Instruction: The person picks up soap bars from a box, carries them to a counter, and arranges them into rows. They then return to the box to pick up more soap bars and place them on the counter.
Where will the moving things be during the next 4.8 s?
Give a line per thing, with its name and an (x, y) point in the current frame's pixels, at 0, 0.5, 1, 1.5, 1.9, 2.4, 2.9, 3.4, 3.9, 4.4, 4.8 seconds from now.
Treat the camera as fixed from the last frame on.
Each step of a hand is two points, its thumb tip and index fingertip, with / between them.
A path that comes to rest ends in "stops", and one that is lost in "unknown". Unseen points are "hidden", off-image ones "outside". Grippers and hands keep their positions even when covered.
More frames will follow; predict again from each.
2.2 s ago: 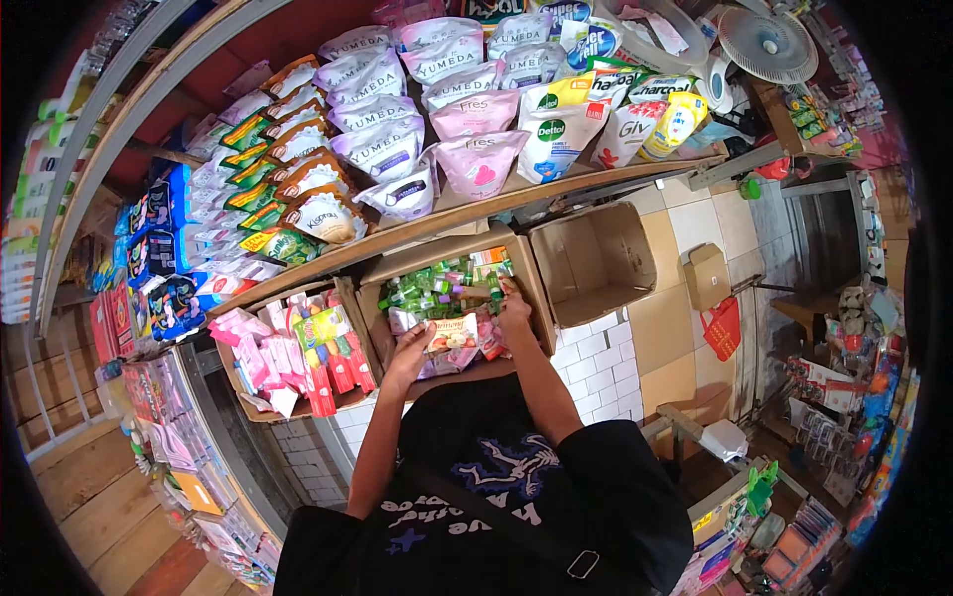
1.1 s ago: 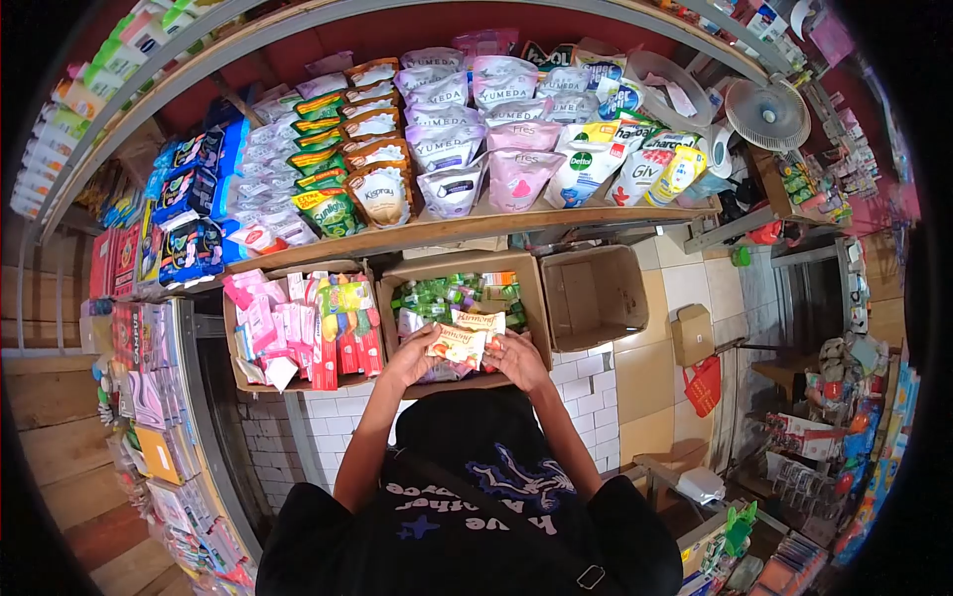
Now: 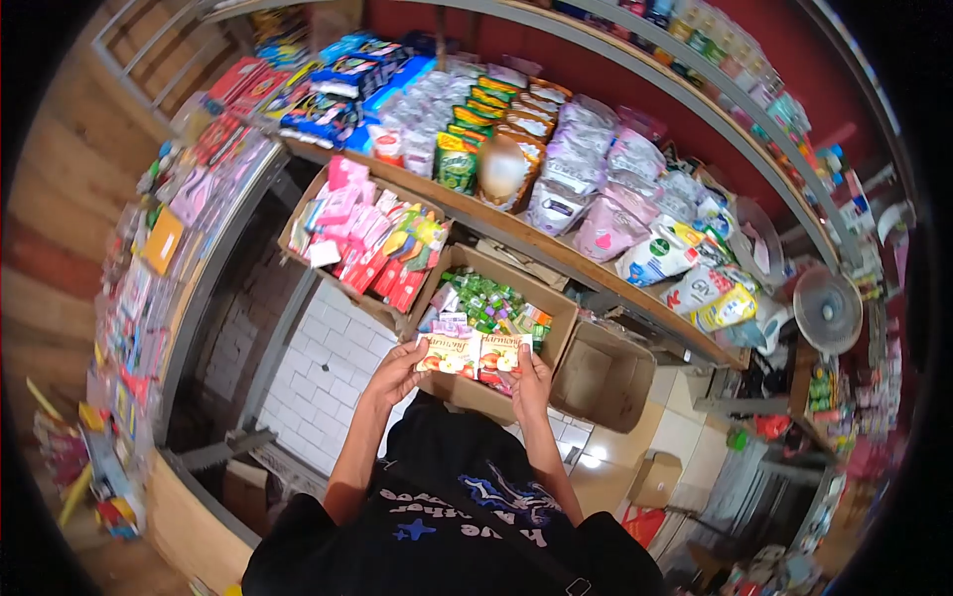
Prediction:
orange Harmony soap bar: (448, 355) (360, 427) (263, 497) (230, 527) (212, 535) (207, 559) (199, 572) (195, 573) (197, 572) (197, 573) (194, 579)
orange Harmony soap bar: (503, 352) (407, 397) (273, 460) (212, 493) (183, 503) (184, 541) (200, 573) outside stops
left hand: (424, 340)/(437, 346) (331, 430)/(347, 423) (242, 512)/(251, 498) (220, 546)/(218, 532) (208, 558)/(207, 546) (206, 580)/(204, 569) (203, 592)/(200, 583) stops
right hand: (526, 349)/(512, 346) (423, 383)/(410, 388) (266, 448)/(269, 454) (197, 480)/(206, 487) (168, 493)/(180, 498) (171, 533)/(179, 537) (188, 568)/(194, 571) outside outside (181, 585)/(191, 585) (181, 579)/(185, 579)

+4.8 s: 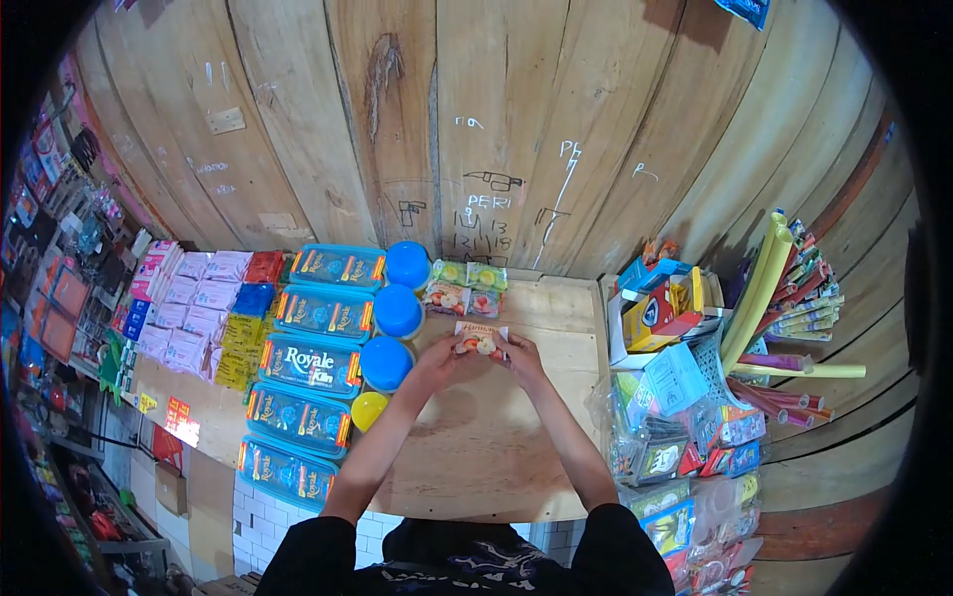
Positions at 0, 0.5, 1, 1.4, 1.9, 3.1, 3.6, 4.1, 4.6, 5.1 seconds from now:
orange Harmony soap bar: (481, 341) (479, 295) (480, 298) (467, 297) (467, 297) (467, 297) (467, 297) hidden hidden hidden
left hand: (462, 332)/(468, 332) (462, 295)/(463, 287) (463, 303)/(460, 294) (459, 355)/(460, 346) (439, 513)/(447, 517) (387, 569)/(389, 551) (375, 593)/(355, 566) outside/(371, 584) outside outside
right hand: (497, 335)/(493, 335) (497, 291)/(498, 289) (493, 297)/(501, 291) (514, 321)/(516, 317) (483, 465)/(474, 463) outside outside outside outside outside

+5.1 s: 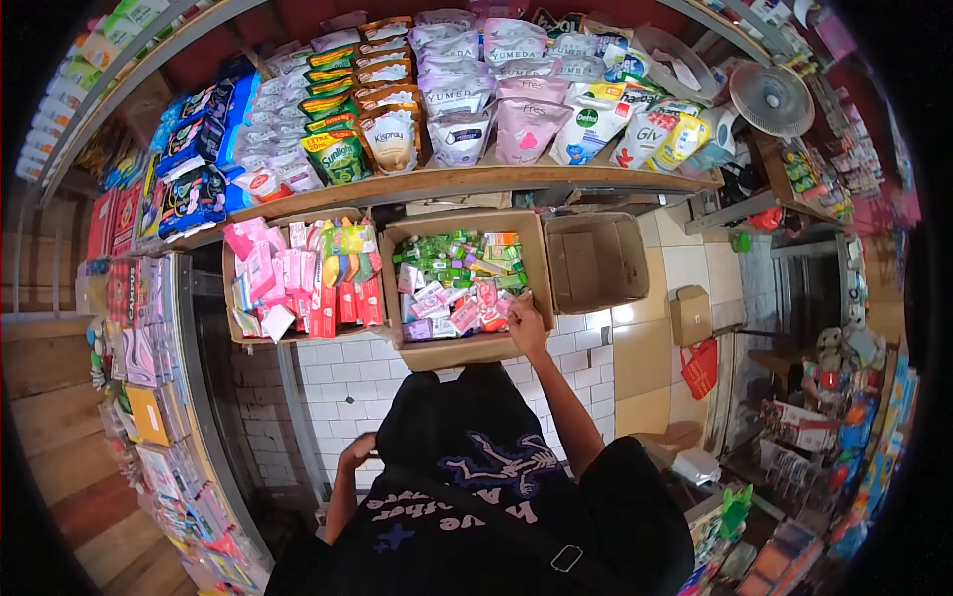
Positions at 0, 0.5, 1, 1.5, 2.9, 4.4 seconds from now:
left hand: (383, 436)/(392, 435) (416, 374)/(426, 381) (416, 365)/(423, 370) (426, 353)/(432, 357) (402, 377)/(414, 381) (429, 381)/(436, 385)
right hand: (513, 314)/(513, 310) (521, 296)/(513, 288) (517, 294)/(514, 290) (516, 294)/(515, 292) (421, 315)/(413, 313) (450, 302)/(443, 298)

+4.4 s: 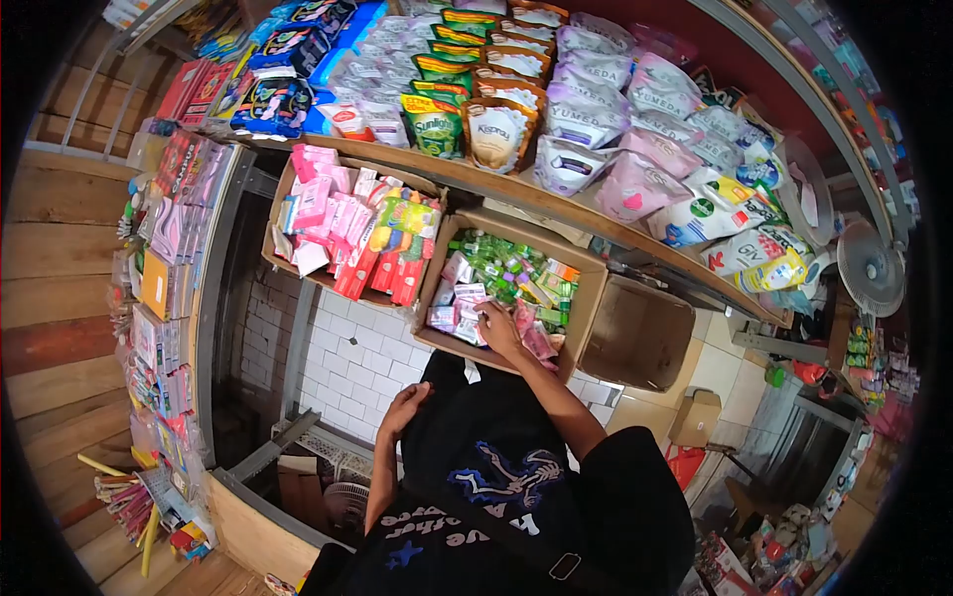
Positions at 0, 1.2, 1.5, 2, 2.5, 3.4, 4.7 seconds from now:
stack of pink Harmony soap bars: (493, 332) (493, 332) (493, 332) (494, 330) (494, 327) (524, 325) (514, 313)
left hand: (426, 384)/(432, 387) (449, 327)/(447, 332) (470, 337)/(473, 324) (486, 332)/(484, 321) (482, 330)/(483, 319) (512, 312)/(508, 294) (495, 298)/(497, 292)
right hand: (483, 316)/(479, 309) (553, 355)/(555, 342) (542, 365)/(547, 354) (543, 367)/(549, 357) (536, 361)/(543, 354) (533, 332)/(527, 320) (533, 343)/(566, 335)

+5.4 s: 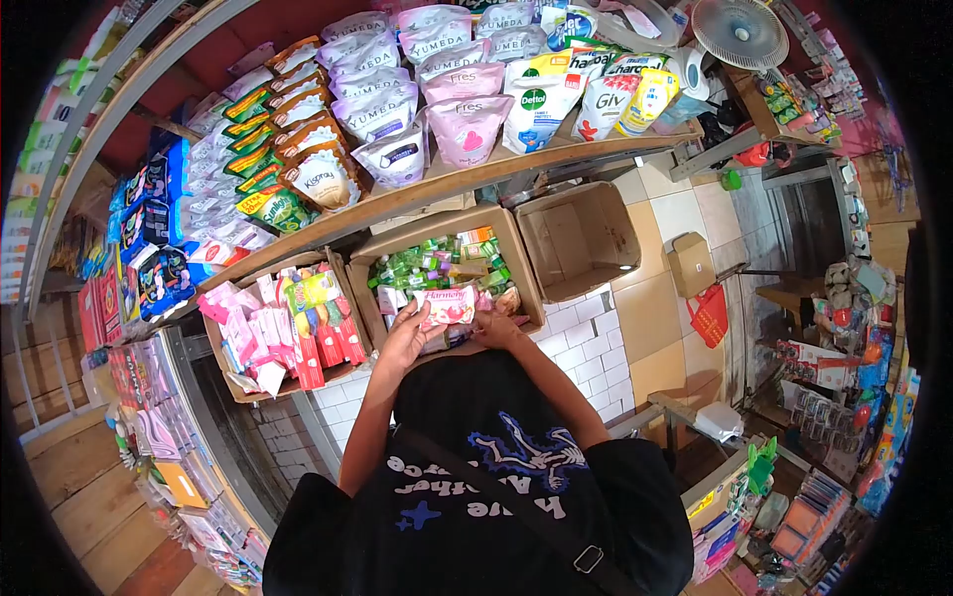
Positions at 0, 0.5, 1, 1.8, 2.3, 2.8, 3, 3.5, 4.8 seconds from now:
stack of pink Harmony soap bars: (448, 307) (440, 308) (442, 306) (442, 308) (438, 314) (437, 325) (436, 337) (426, 402) (431, 594)
stack of pink Harmony soap bars: (482, 302) (477, 304) (478, 317) (495, 303) (495, 306) (493, 309) (493, 310) (464, 352) (401, 575)
left hand: (424, 306)/(424, 298) (416, 309)/(416, 303) (417, 307)/(417, 301) (418, 307)/(416, 301) (412, 311)/(419, 308) (406, 324)/(418, 316) (406, 338)/(419, 328) (402, 415)/(415, 398) outside/(433, 591)
right hand: (475, 332)/(470, 314) (482, 317)/(489, 288) (483, 319)/(487, 314) (509, 296)/(509, 297) (519, 290)/(509, 291) (519, 288)/(507, 288) (516, 287)/(505, 289) (475, 322)/(464, 326) (382, 576)/(391, 575)

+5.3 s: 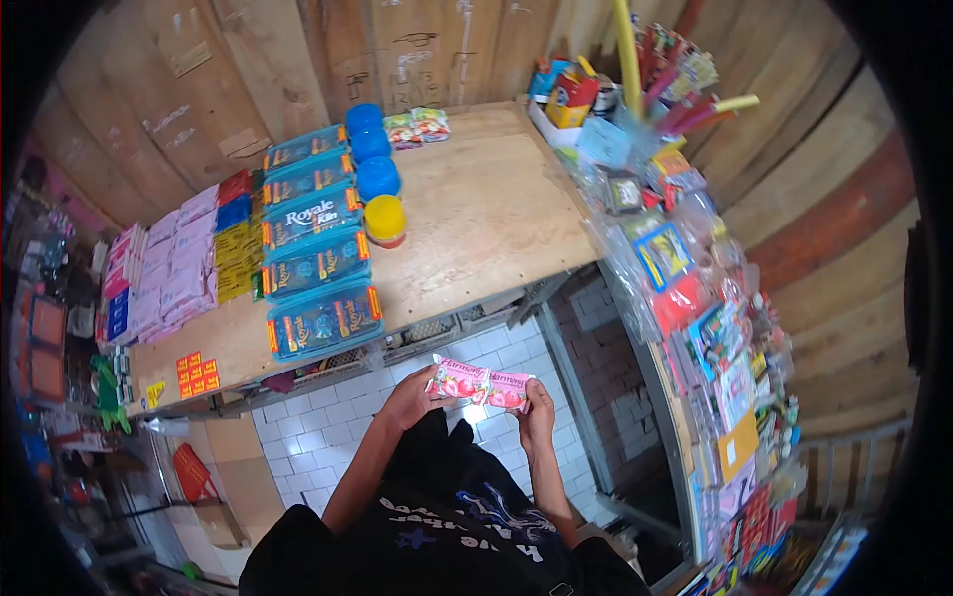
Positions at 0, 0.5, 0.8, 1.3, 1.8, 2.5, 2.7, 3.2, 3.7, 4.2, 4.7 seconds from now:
stack of pink Harmony soap bars: (460, 381) (440, 290) (439, 263) (449, 228) (453, 216) (445, 219) (446, 219) (443, 222) (444, 221) (454, 210) (459, 187)
stack of pink Harmony soap bars: (508, 390) (481, 290) (472, 250) (458, 195) (423, 164) (414, 155) (414, 150) (410, 143) stops
left hand: (435, 366)/(451, 368) (417, 279)/(430, 282) (413, 254)/(424, 256) (421, 222)/(435, 224) (427, 215)/(439, 214) (418, 218)/(431, 219) (419, 218)/(430, 218) (416, 221)/(429, 221) (417, 221)/(429, 219) (433, 213)/(443, 213) (442, 192)/(447, 190)
right hand: (534, 381)/(521, 382) (501, 281)/(492, 283) (492, 244)/(482, 244) (474, 188)/(467, 190) (431, 154)/(428, 156) (429, 151)/(433, 140) (428, 163)/(424, 148) (420, 157)/(414, 148) (422, 159)/(417, 150) (470, 183)/(461, 196) (472, 182)/(469, 181)

